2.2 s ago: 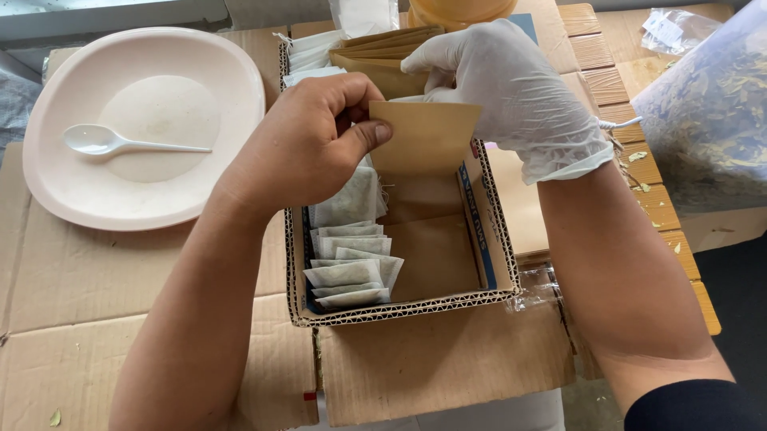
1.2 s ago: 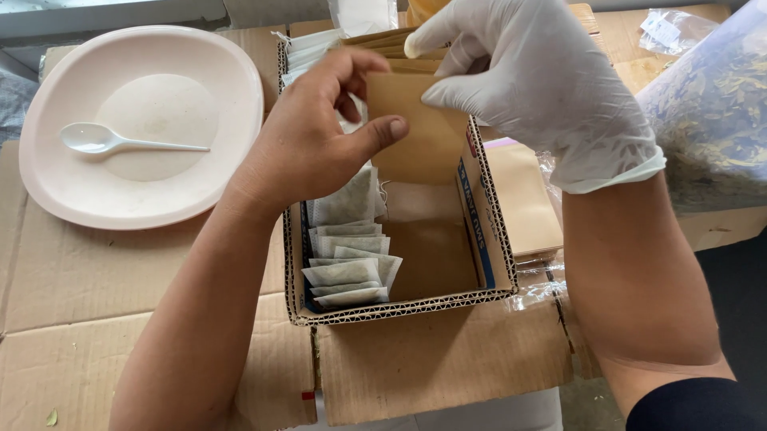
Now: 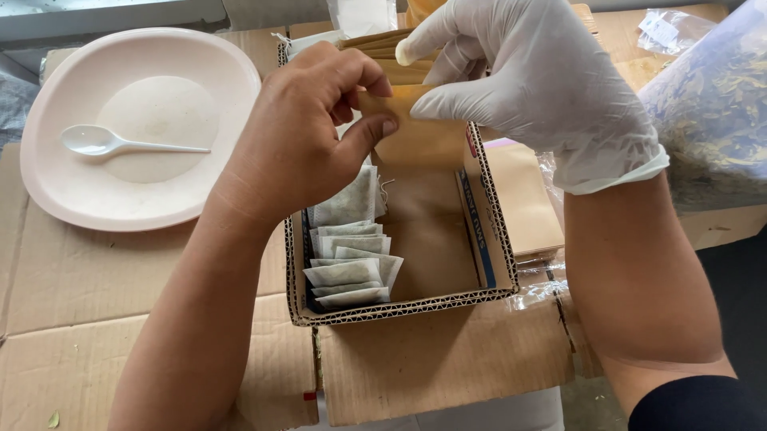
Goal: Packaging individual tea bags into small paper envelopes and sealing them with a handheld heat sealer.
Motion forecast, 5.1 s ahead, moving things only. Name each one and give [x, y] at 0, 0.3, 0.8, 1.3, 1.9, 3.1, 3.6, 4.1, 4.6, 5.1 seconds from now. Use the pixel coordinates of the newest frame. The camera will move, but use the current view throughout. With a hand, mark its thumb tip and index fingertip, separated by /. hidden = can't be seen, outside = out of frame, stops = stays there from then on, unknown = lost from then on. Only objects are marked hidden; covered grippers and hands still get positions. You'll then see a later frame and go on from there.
brown paper envelope: [417, 127] [416, 125] [425, 121] [419, 77] [419, 79] [439, 101] [428, 78] [427, 81] [427, 79] [423, 71]
left hand: [392, 123]/[381, 107] [387, 114]/[383, 116] [403, 116]/[395, 108] [437, 178]/[371, 4] [416, 162]/[368, 9] [402, 177]/[396, 43] [432, 171]/[378, 5] [438, 172]/[381, 22] [431, 159]/[384, 21] [424, 146]/[377, 16]
right hand: [424, 104]/[409, 58] [414, 102]/[403, 54] [421, 123]/[380, 43] [430, 62]/[466, 76] [435, 84]/[461, 72] [476, 91]/[417, 30] [432, 103]/outside [446, 89]/outside [448, 88]/outside [465, 77]/[429, 25]

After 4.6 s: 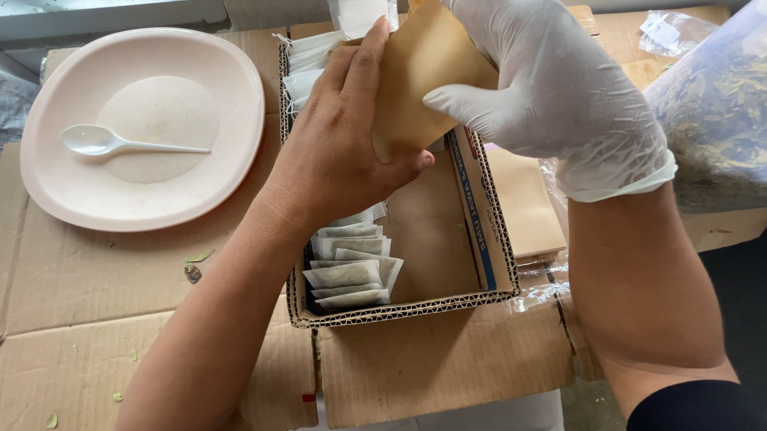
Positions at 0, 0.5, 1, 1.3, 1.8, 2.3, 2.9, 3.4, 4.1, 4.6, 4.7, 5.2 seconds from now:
brown paper envelope: [424, 79] [421, 70] [424, 72] [426, 69] [425, 70] [423, 69] [419, 72] [418, 101] [417, 115] [418, 133] [418, 132] [424, 135]
left hand: [430, 159]/[381, 19] [422, 146]/[374, 14] [400, 132]/[380, 19] [398, 147]/[383, 7] [395, 144]/[386, 11] [426, 146]/[390, 13] [418, 119]/[407, 52] [415, 128]/[409, 106] [432, 124]/[403, 37] [423, 138]/[405, 101] [423, 139]/[406, 95] [421, 136]/[411, 96]
right hand: [446, 87]/outside [463, 76]/[426, 24] [458, 73]/[434, 30] [463, 67]/[421, 29] [454, 75]/[460, 56] [437, 79]/[417, 39] [445, 81]/[454, 47] [413, 72]/[427, 68] [454, 102]/[412, 40] [440, 119]/[393, 3] [443, 115]/[395, 5] [437, 113]/[382, 14]

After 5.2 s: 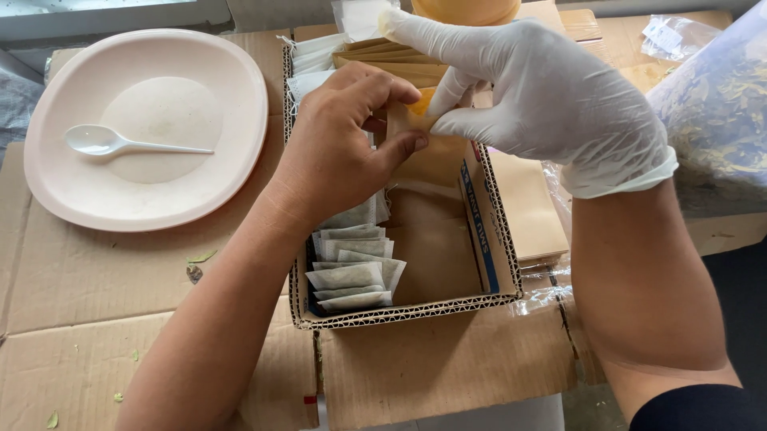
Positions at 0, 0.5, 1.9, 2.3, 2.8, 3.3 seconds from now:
brown paper envelope: [427, 138] [420, 144] [419, 147] [418, 148] stops
left hand: [424, 138]/[414, 99] [417, 138]/[409, 103] [373, 122]/[397, 128] [376, 123]/[400, 130] [370, 125]/[396, 138] [369, 124]/[393, 136]
right hand: [440, 116]/[387, 17] [452, 112]/[387, 21] [442, 94]/outside [448, 87]/[398, 10] [427, 101]/[390, 11] [412, 106]/[396, 3]

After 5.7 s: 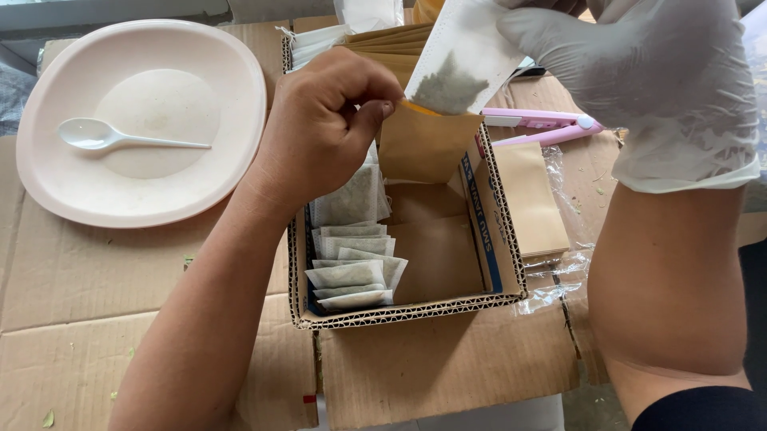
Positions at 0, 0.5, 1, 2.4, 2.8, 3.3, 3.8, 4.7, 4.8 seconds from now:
brown paper envelope: [429, 142] [428, 140] [430, 145] [425, 139] [424, 139] [424, 140] [420, 141] [420, 132] [421, 129]
white filled tea bag: [463, 60] [444, 73] [443, 87] [427, 97] [424, 97] [421, 104] hidden hidden hidden
left hand: [378, 105]/[393, 104] [383, 103]/[379, 94] [383, 104]/[378, 91] [384, 105]/[376, 83] [382, 105]/[375, 83] [385, 105]/[374, 89] [387, 108]/[368, 97] [381, 103]/[362, 90] [380, 104]/[363, 91]
right hand: [520, 8]/[544, 32] [485, 42]/[452, 55] [484, 56]/[445, 73] [464, 91]/[440, 103] [449, 95]/[423, 79] [444, 106]/[405, 80] [443, 128]/[442, 109] [443, 108]/[391, 47] [458, 95]/[452, 44]

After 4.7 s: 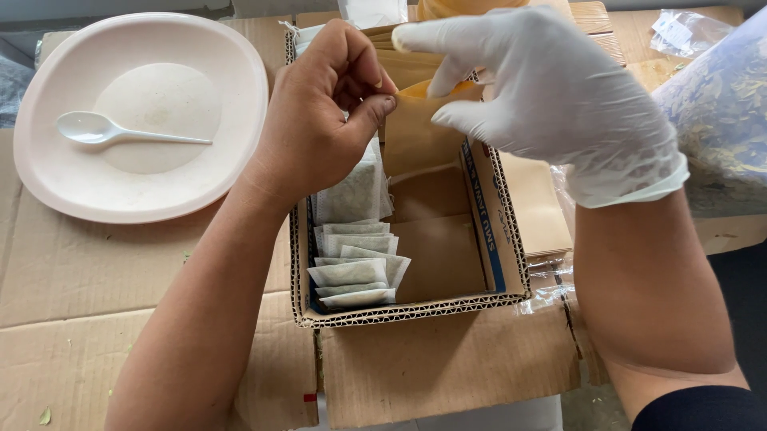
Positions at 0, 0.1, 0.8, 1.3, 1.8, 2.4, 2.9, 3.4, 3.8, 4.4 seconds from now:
brown paper envelope: [425, 129] [426, 126] [429, 131] [424, 130] [428, 124] [428, 133] [423, 136] [423, 135] [424, 132] [424, 112]
left hand: [386, 100]/[368, 86] [385, 101]/[369, 87] [389, 103]/[369, 90] [390, 102]/[373, 89] [388, 96]/[364, 81] [407, 107]/[387, 37] [396, 103]/[386, 67] [414, 129]/[409, 79] [406, 110]/[403, 103] [403, 113]/[393, 62]
right hand: [449, 105]/[398, 42] [464, 92]/[459, 41] [481, 77]/[473, 87] [436, 76]/[387, 38] [471, 96]/[435, 28] [442, 82]/[406, 26] [474, 99]/[442, 42] [467, 92]/[466, 51] [465, 98]/[473, 46] [449, 103]/[464, 50]

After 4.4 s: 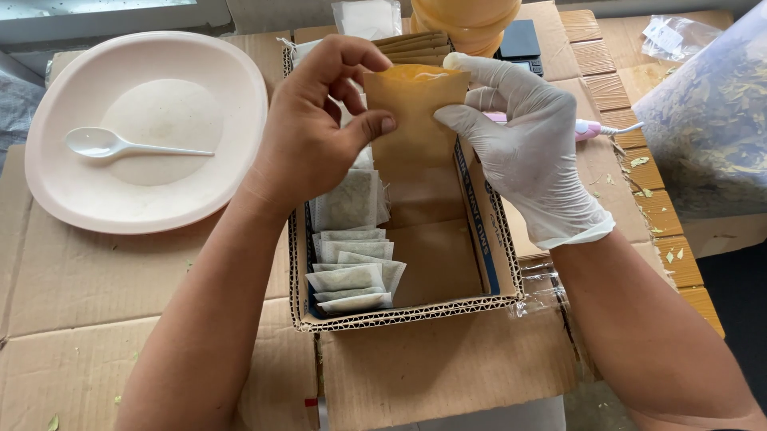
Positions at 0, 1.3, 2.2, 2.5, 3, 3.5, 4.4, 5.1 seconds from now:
brown paper envelope: [415, 122] [398, 100] [405, 116] [402, 112] [402, 109] [402, 110] [400, 115] [396, 93]
left hand: [394, 123]/[383, 76] [389, 110]/[389, 93] [387, 117]/[382, 93] [388, 120]/[382, 106] [386, 116]/[385, 73] [389, 114]/[381, 82] [381, 116]/[379, 93] [380, 109]/[347, 52]
right hand: [439, 113]/[452, 62] [398, 107]/[404, 103] [419, 94]/[390, 87] [417, 101]/[387, 95] [405, 84]/[388, 77] [405, 85]/[390, 84] [395, 89]/[385, 91] [402, 55]/[387, 56]

